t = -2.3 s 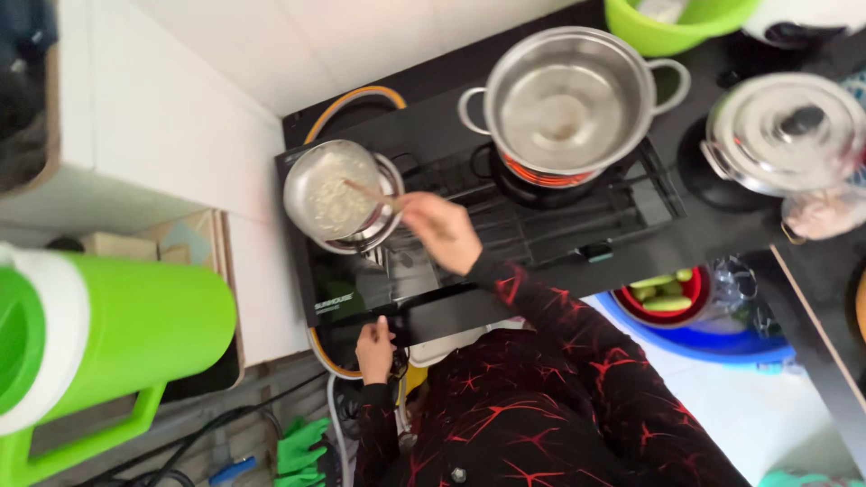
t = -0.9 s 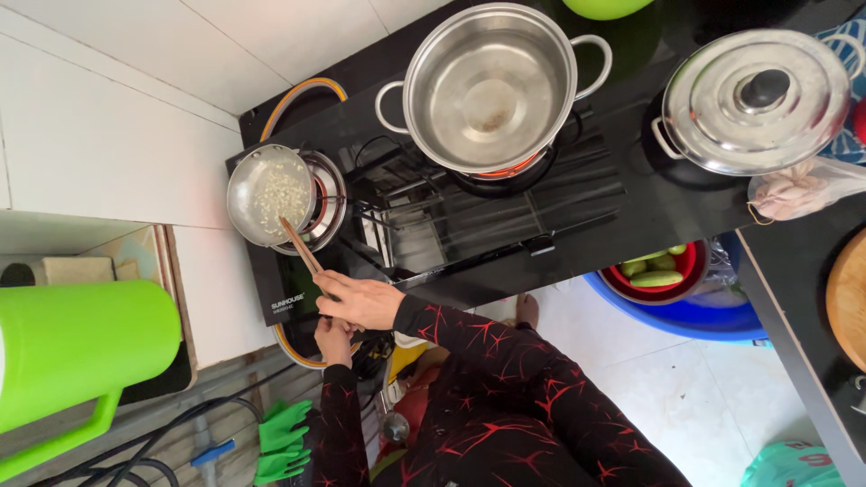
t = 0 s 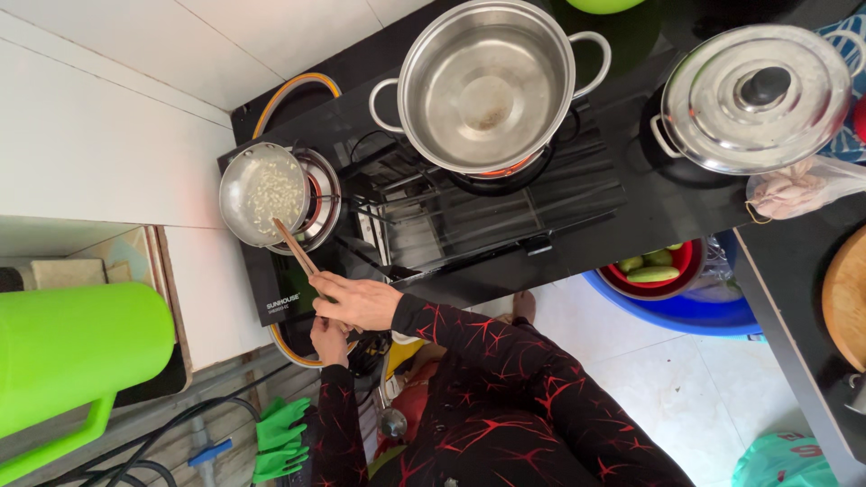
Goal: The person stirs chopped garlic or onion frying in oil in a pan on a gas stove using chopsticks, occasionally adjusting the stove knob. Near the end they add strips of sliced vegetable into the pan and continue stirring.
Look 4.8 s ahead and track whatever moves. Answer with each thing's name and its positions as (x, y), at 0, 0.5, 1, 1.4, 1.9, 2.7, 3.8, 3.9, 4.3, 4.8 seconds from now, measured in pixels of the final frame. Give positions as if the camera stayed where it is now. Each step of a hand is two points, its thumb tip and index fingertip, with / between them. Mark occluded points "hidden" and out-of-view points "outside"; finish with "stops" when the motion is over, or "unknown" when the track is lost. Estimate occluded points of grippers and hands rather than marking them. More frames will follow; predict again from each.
pair of wooden chopsticks: (307, 265) (307, 264) (307, 264) (310, 264) (304, 264) (296, 269) (263, 178) (253, 171) (248, 221) (254, 201)
left hand: (329, 290)/(337, 289) (331, 288)/(336, 282) (336, 288)/(334, 279) (339, 288)/(334, 281) (332, 288)/(329, 288) (321, 294)/(325, 302) (300, 293)/(298, 305) (304, 295)/(298, 309) (255, 270)/(217, 235) (293, 278)/(255, 237)
right hand: (339, 321)/(317, 306) (339, 321)/(315, 305) (340, 320)/(317, 306) (342, 320)/(320, 306) (335, 322)/(312, 306) (325, 316)/(309, 307) (275, 170)/(271, 168) (268, 173)/(263, 168) (263, 216)/(256, 214) (259, 185)/(259, 185)

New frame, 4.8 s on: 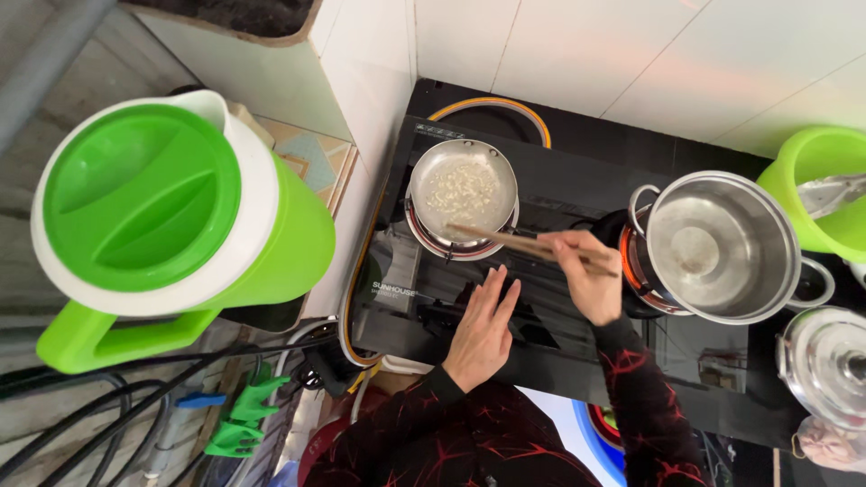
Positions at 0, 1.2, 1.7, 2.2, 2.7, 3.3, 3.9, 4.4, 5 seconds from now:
pair of wooden chopsticks: (533, 248) (528, 272) (534, 250) (562, 230) (545, 221) (553, 232) (569, 229) (539, 237) (537, 234)
left hand: (502, 327)/(516, 279) (491, 340)/(506, 300) (490, 345)/(504, 307) (492, 344)/(507, 308) (489, 344)/(502, 309) (481, 344)/(494, 311) (482, 348)/(495, 318) (479, 349)/(490, 323) (479, 352)/(484, 331)
right hand: (559, 243)/(549, 239) (548, 276)/(540, 267) (551, 254)/(544, 248) (576, 241)/(572, 232) (572, 215)/(564, 209) (577, 237)/(568, 227) (592, 224)/(582, 220) (564, 232)/(554, 229) (555, 241)/(549, 233)

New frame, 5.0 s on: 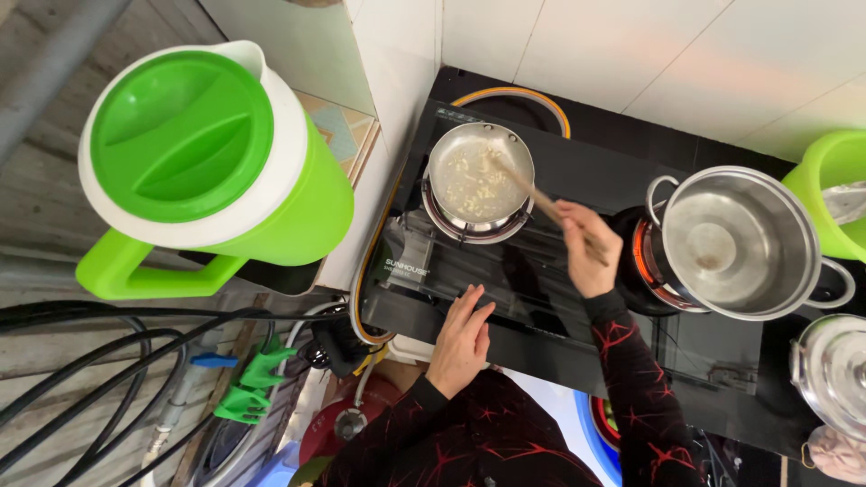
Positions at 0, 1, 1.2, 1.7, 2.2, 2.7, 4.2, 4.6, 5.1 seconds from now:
pair of wooden chopsticks: (548, 207) (538, 238) (566, 207) (556, 234) (539, 238) (543, 198) (556, 204) (516, 233) (546, 229)
left hand: (484, 325)/(490, 305) (455, 318)/(444, 306) (451, 310)/(429, 314) (456, 299)/(435, 303) (454, 303)/(427, 308) (452, 304)/(427, 309) (450, 303)/(426, 301) (442, 307)/(425, 308) (447, 315)/(434, 317)
right hand: (566, 215)/(560, 207) (570, 235)/(560, 231) (584, 213)/(579, 204) (574, 246)/(569, 238) (551, 248)/(548, 239) (559, 205)/(556, 200) (575, 212)/(570, 203) (538, 241)/(531, 237) (575, 222)/(567, 221)

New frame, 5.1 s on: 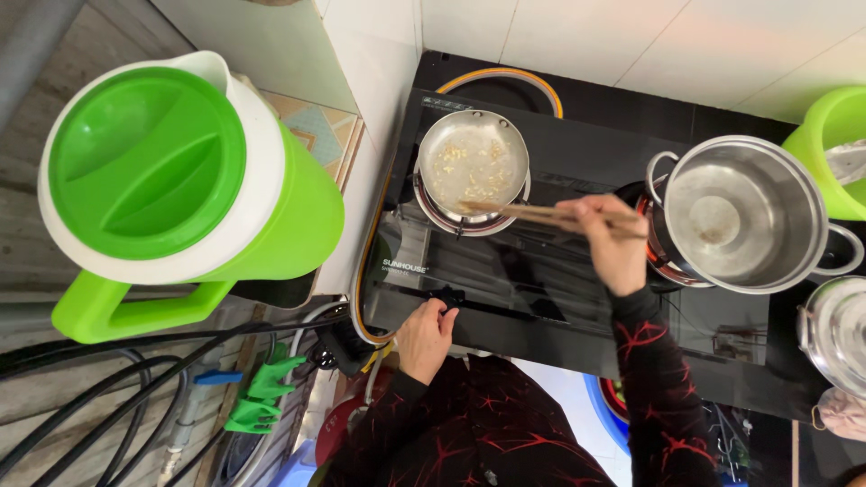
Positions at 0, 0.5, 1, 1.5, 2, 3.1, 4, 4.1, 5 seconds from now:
pair of wooden chopsticks: (552, 216) (541, 224) (537, 211) (551, 204) (574, 207) (479, 199) (482, 212) stops
right hand: (582, 208)/(573, 207) (567, 221)/(557, 215) (553, 226)/(550, 214) (574, 209)/(568, 199) (595, 193)/(586, 192) (481, 254)/(486, 233) (478, 258)/(480, 231) (478, 259)/(480, 233) (481, 249)/(474, 226)

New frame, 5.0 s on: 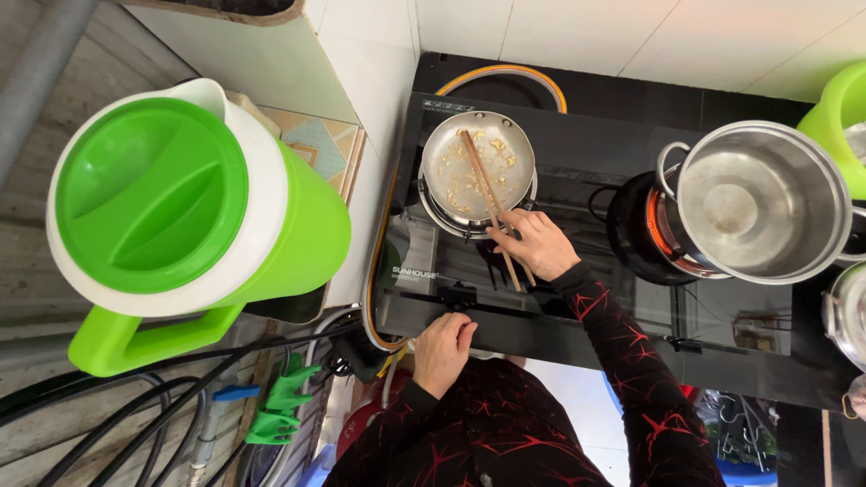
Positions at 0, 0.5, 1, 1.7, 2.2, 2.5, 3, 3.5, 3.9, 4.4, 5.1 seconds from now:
handful of pale yellow vegetable strips: hidden hidden hidden hidden outside outside outside outside outside outside (679, 244)
left hand: (474, 324)/(466, 326) (470, 321)/(462, 322) (470, 334)/(463, 333) (676, 461)/(678, 450) outside outside outside outside outside outside (677, 252)/(696, 223)
right hand: (497, 251)/(490, 229) (493, 252)/(483, 230) (535, 260)/(520, 231) (687, 470)/(718, 466) outside outside outside outside outside outside (742, 204)/(676, 223)

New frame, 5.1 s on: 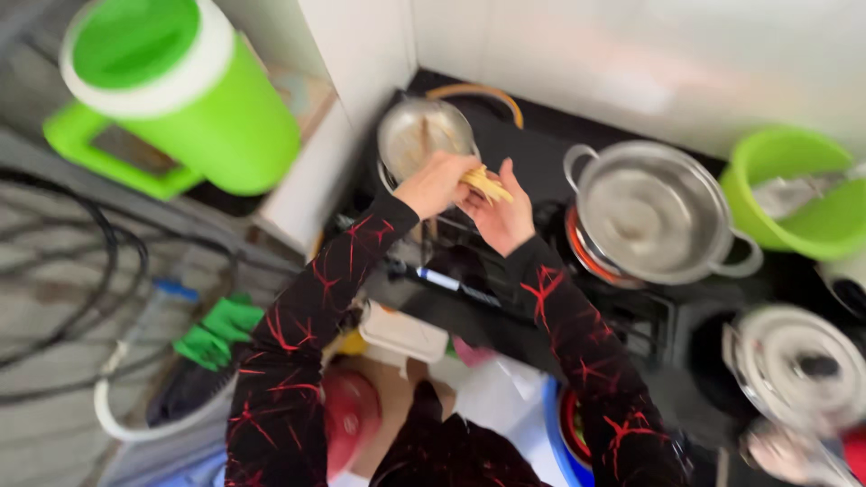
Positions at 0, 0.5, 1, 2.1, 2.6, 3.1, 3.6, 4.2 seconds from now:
pair of wooden chopsticks: (428, 189) (428, 189) (376, 129) (377, 129) (383, 125) (369, 106) (399, 131) (351, 111)
handful of pale yellow vegetable strips: (484, 184) (409, 135) (404, 124) (396, 132) stops
left hand: (475, 185)/(490, 159) (403, 125)/(404, 124) (402, 102)/(406, 105) (384, 171)/(393, 155) (364, 201)/(373, 181) (377, 196)/(382, 180) (390, 212)/(395, 196) (392, 224)/(394, 208)
right hand: (509, 133)/(458, 143) (419, 100)/(421, 86) (409, 210)/(405, 197) (440, 187)/(439, 178) (451, 173)/(450, 167) (445, 161)/(444, 152) (467, 175)/(464, 169) (430, 167)/(428, 159)

